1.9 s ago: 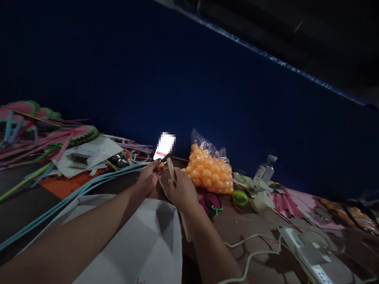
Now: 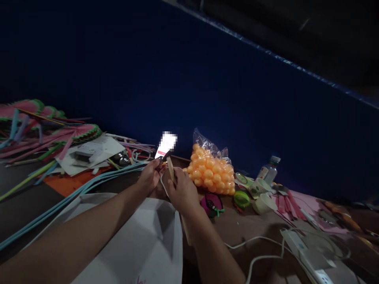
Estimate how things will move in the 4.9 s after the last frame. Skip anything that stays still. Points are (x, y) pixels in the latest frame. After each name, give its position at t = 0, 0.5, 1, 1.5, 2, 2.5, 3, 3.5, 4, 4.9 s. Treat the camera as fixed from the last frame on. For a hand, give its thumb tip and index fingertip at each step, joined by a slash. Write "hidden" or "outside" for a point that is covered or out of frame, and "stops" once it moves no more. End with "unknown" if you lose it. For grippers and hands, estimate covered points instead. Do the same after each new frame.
wooden-handled hammer: (172, 172) (173, 171) (180, 172) (174, 172) (173, 173) (176, 171) (173, 173) (172, 174) (172, 175) (179, 198)
right hand: (172, 179)/(174, 167) (173, 179)/(175, 167) (178, 178)/(179, 170) (174, 180)/(175, 170) (173, 180)/(174, 170) (174, 179)/(176, 170) (173, 181)/(174, 172) (173, 181)/(174, 172) (173, 181)/(175, 171) (189, 190)/(189, 190)

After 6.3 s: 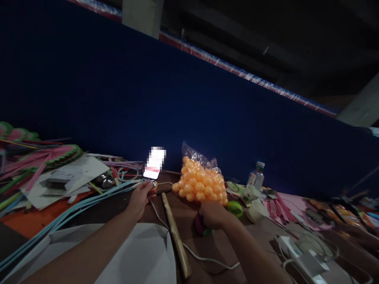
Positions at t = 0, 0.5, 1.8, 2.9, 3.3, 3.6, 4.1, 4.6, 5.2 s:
small orange ball with metal fitting: (154, 185) (155, 186) (154, 183) (160, 185) stops
left hand: (154, 183)/(154, 183) (154, 183)/(154, 183) (151, 179)/(153, 180) (156, 181)/(160, 181) (157, 181)/(160, 181) (159, 181)/(161, 181) (161, 183)/(162, 181) stops
right hand: (207, 220)/(205, 221) (207, 219)/(204, 219) (168, 186)/(172, 190) (166, 184)/(168, 185) stops

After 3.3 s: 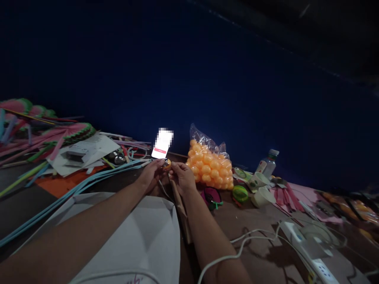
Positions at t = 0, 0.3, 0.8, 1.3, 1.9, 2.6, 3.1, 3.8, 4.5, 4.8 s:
right hand: (171, 163)/(173, 165) (171, 164)/(173, 163) (172, 164)/(172, 162) (172, 164)/(173, 163) (172, 165)/(173, 164) (173, 165)/(174, 165) (173, 166)/(174, 166) (171, 166)/(173, 169) (174, 182)/(179, 181) (174, 193)/(179, 191)

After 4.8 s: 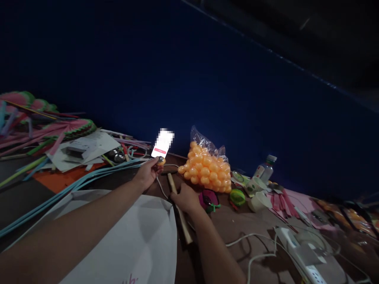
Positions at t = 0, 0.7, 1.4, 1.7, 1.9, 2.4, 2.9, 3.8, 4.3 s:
wooden-handled hammer: (174, 190) (173, 175) (173, 174) (172, 175) (175, 172) stops
right hand: (172, 193)/(177, 192) (174, 183)/(174, 172) stops

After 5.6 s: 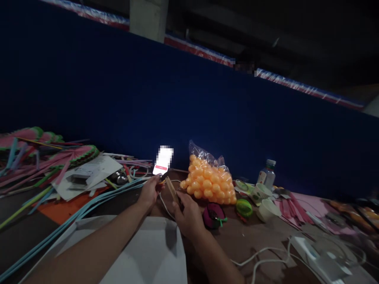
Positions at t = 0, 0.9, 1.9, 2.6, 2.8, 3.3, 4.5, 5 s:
wooden-handled hammer: (173, 192) (176, 204) (180, 214) stops
right hand: (177, 203)/(175, 190) (180, 208)/(180, 206) unknown

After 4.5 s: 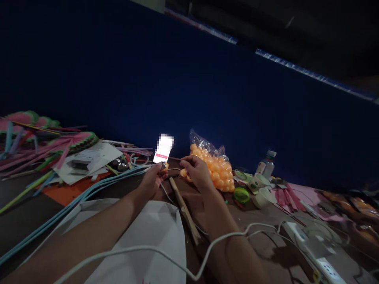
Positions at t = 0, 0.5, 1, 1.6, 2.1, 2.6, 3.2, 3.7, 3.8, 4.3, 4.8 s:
right hand: (182, 161)/(181, 160) (172, 164)/(173, 164) (171, 165)/(171, 164) stops

